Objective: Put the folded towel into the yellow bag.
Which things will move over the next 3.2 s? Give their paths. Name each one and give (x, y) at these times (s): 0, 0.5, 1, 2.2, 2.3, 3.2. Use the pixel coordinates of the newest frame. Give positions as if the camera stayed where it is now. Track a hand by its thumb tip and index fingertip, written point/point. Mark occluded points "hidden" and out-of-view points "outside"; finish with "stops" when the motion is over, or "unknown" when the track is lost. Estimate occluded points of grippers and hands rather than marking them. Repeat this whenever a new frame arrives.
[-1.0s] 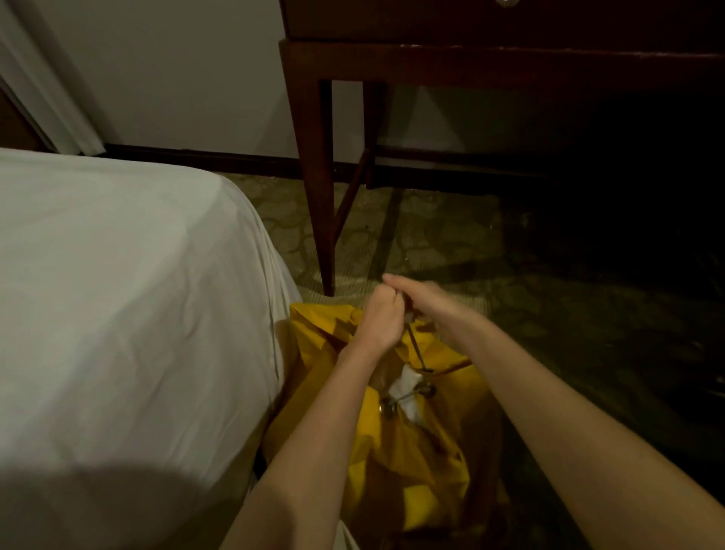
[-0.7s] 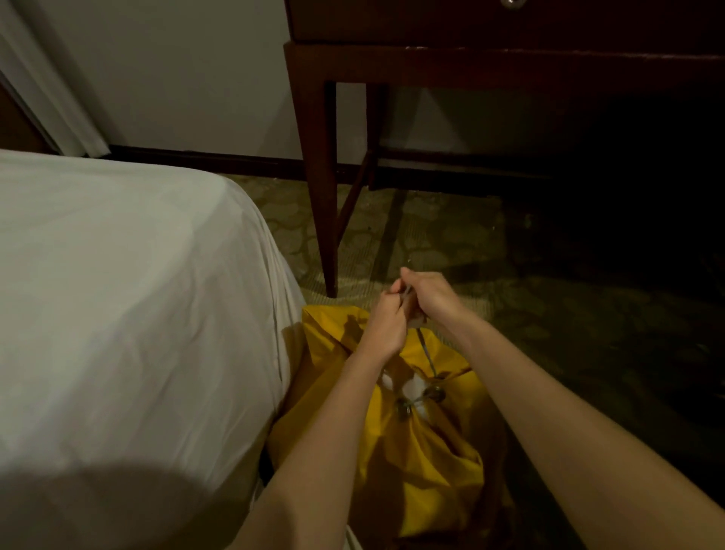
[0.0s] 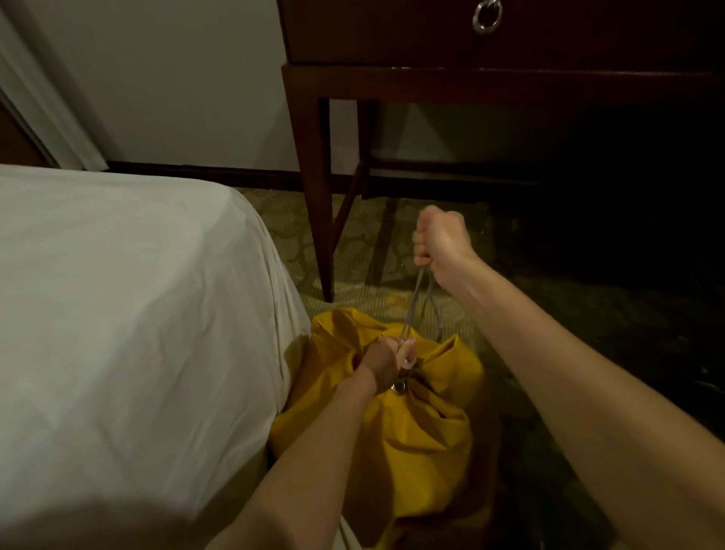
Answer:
left hand: (411, 342)/(408, 362) (414, 361)/(408, 358) (399, 347)/(401, 350) unknown
right hand: (425, 219)/(420, 225) (382, 316)/(388, 326) (390, 329)/(400, 342) (409, 290)/(407, 302) (401, 291)/(398, 301) (385, 272)/(386, 290)

